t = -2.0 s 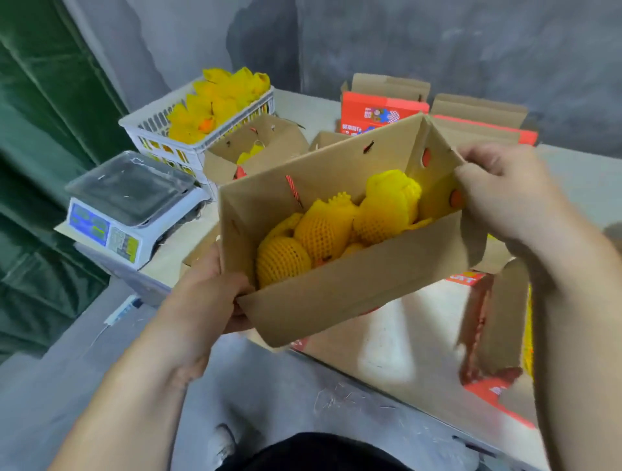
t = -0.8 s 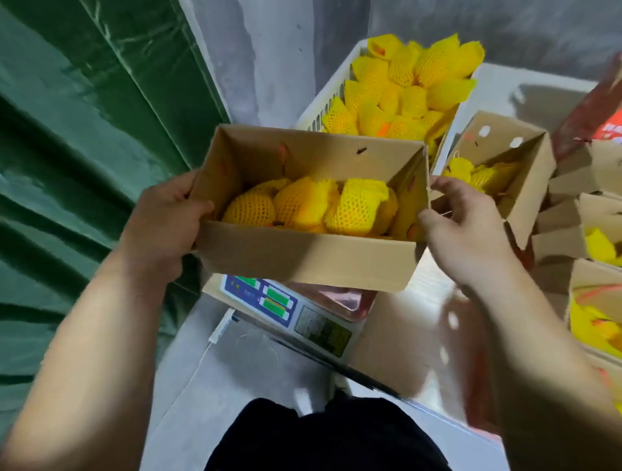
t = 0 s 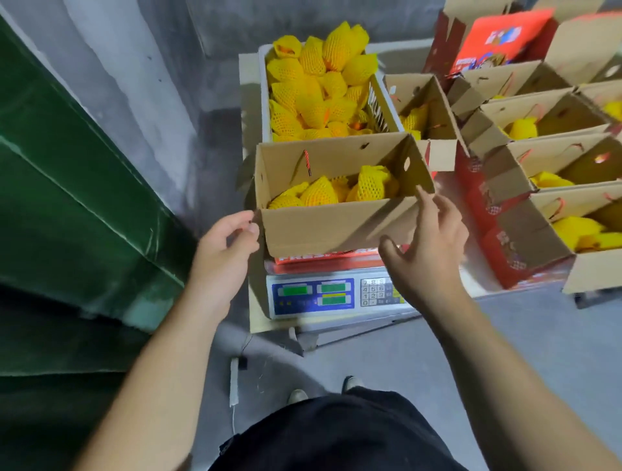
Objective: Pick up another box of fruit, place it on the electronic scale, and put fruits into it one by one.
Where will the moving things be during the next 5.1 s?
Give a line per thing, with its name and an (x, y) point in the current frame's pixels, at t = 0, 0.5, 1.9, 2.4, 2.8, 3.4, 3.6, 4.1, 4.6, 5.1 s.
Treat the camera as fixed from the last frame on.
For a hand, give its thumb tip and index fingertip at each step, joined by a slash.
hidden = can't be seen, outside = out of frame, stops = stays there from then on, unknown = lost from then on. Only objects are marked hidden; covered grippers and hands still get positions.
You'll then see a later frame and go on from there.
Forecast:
orange fruit in yellow foam net: (311, 109) (311, 109) (311, 109) (311, 109) (311, 109) (323, 121) (332, 96) (306, 92) (293, 121) (278, 227)
orange fruit in yellow foam net: hidden hidden hidden (362, 142) (362, 142) (362, 142) (365, 138) (380, 53) (372, 145) (325, 190)
left hand: (252, 226)/(255, 209) (248, 271)/(255, 259) (321, 96)/(331, 78) (332, 114)/(338, 105) (321, 108)/(327, 101) (328, 128)/(321, 105) (344, 103)/(327, 84) (305, 67)/(297, 94) (302, 87)/(280, 92) (303, 200)/(305, 172)
right hand: (385, 240)/(417, 192) (339, 282)/(329, 266) (377, 95)/(367, 84) (369, 143)/(354, 124) (375, 147)/(357, 126) (379, 153)/(352, 134) (373, 147)/(359, 130) (368, 75)/(381, 51) (360, 139)/(375, 120) (333, 184)/(335, 161)

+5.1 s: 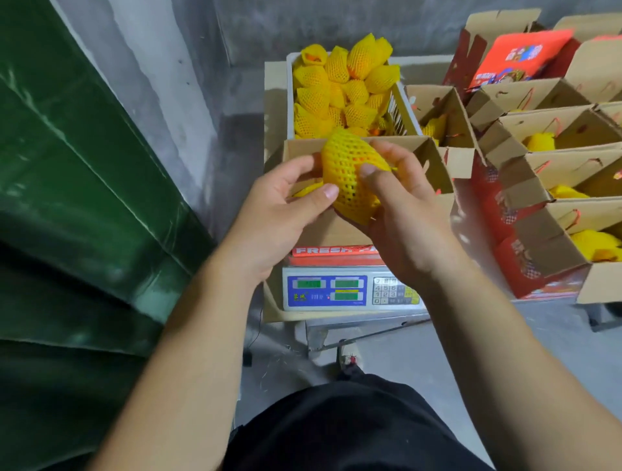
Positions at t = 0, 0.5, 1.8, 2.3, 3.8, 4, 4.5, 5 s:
orange fruit in yellow foam net: (354, 177) (354, 156) (349, 181) stops
orange fruit in yellow foam net: (382, 79) (382, 79) (382, 79) (382, 79) (382, 79) (382, 80) (380, 80) (381, 60)
left hand: (332, 185)/(336, 160) (324, 191)/(333, 187) (298, 202)/(313, 190) (308, 202)/(322, 189) (371, 74)/(366, 49) (368, 85)/(360, 60) (366, 89)/(357, 56) (369, 50)/(355, 48)
right hand: (361, 172)/(363, 153) (355, 177)/(364, 157) (354, 199)/(354, 169) (342, 209)/(340, 184) (379, 97)/(376, 71) (379, 94)/(376, 75) (375, 94)/(385, 73) (373, 74)/(375, 36)

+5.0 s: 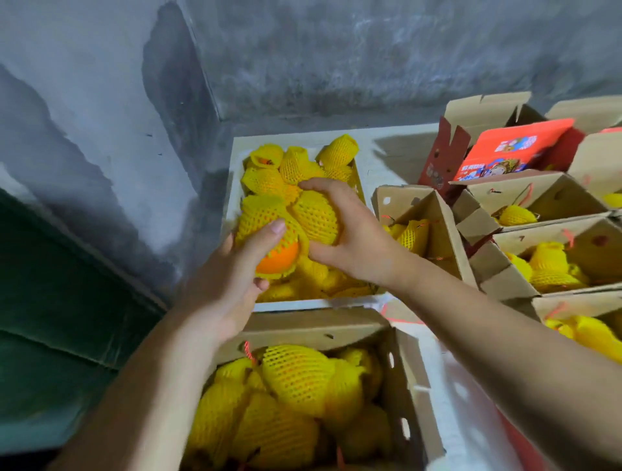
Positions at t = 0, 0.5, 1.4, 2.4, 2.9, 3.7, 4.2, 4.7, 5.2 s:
orange fruit in yellow foam net: (270, 236) (129, 433) (239, 373) stops
orange fruit in yellow foam net: (316, 218) (287, 463) outside (278, 432) (354, 414) stops
left hand: (286, 227)/(273, 210) outside/(104, 442) outside outside outside outside (152, 435)/(169, 421) (264, 260)/(272, 248) (258, 264)/(267, 224)
right hand: (302, 242)/(307, 186) outside/(291, 434) outside outside outside outside (261, 418)/(249, 393) (314, 281)/(301, 248) (314, 243)/(313, 216)

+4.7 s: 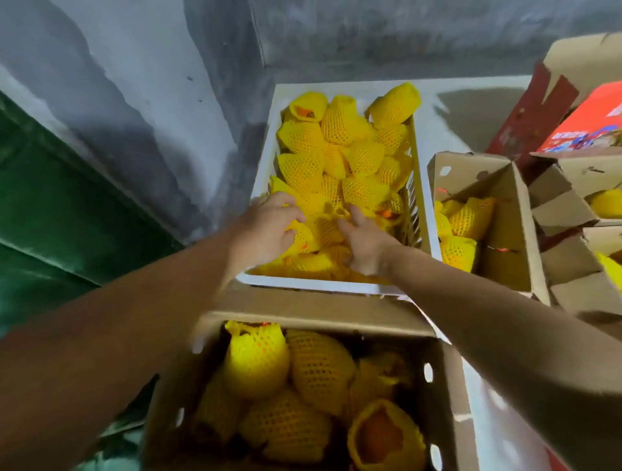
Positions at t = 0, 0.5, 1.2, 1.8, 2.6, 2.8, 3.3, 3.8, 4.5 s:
orange fruit in yellow foam net: hidden (293, 206) (293, 206) (288, 202) (257, 366) stops
orange fruit in yellow foam net: (365, 190) (365, 190) (366, 201) (362, 206) (364, 407) outside outside (309, 407) (311, 430)
left hand: (293, 228)/(303, 215) (287, 230)/(301, 188) (279, 230)/(291, 197) (311, 212)/(294, 188) outside/(167, 363) outside outside outside outside
right hand: (346, 257)/(336, 218) (351, 213)/(354, 182) (344, 219)/(356, 184) (368, 219)/(365, 184) (322, 461)/(343, 410) outside unknown

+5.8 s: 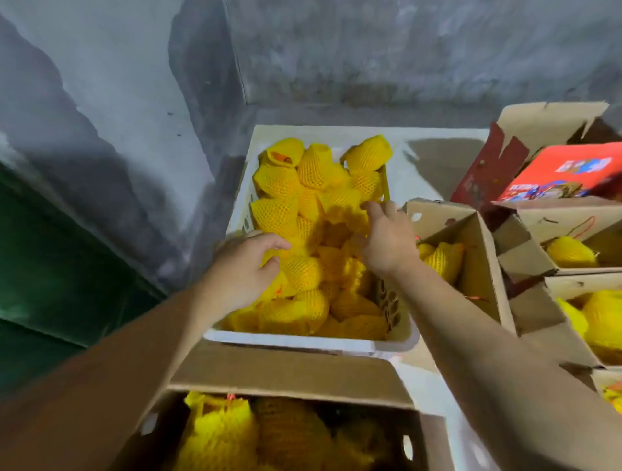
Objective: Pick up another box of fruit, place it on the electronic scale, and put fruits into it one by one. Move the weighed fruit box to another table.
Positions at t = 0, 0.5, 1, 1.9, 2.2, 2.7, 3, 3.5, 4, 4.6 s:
open cardboard fruit box: (287, 418) (287, 418) (287, 418) (287, 418) (287, 418) (287, 418) (287, 418) (287, 418) (287, 418) (293, 467)
orange fruit in yellow foam net: (341, 203) (331, 209) (327, 206) outside outside stops
orange fruit in yellow foam net: (275, 217) (281, 216) (287, 223) outside outside hidden hidden outside outside outside
left hand: (278, 258)/(292, 246) (282, 242)/(285, 203) (299, 255)/(285, 212) outside outside unknown
right hand: (356, 235)/(365, 208) (333, 229)/(335, 196) (313, 223)/(335, 194) outside/(327, 413) outside unknown

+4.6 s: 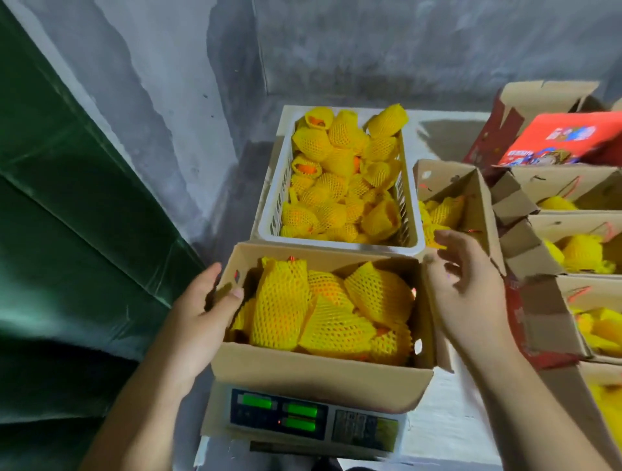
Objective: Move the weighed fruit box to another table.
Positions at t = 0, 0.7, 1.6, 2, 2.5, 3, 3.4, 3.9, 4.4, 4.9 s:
open cardboard fruit box: (328, 325) (327, 328) outside outside outside outside outside outside outside outside
left hand: (234, 285)/(222, 255) (235, 294)/(251, 262) outside outside outside outside outside outside outside outside
right hand: (432, 253)/(439, 229) (449, 354)/(444, 367) outside unknown

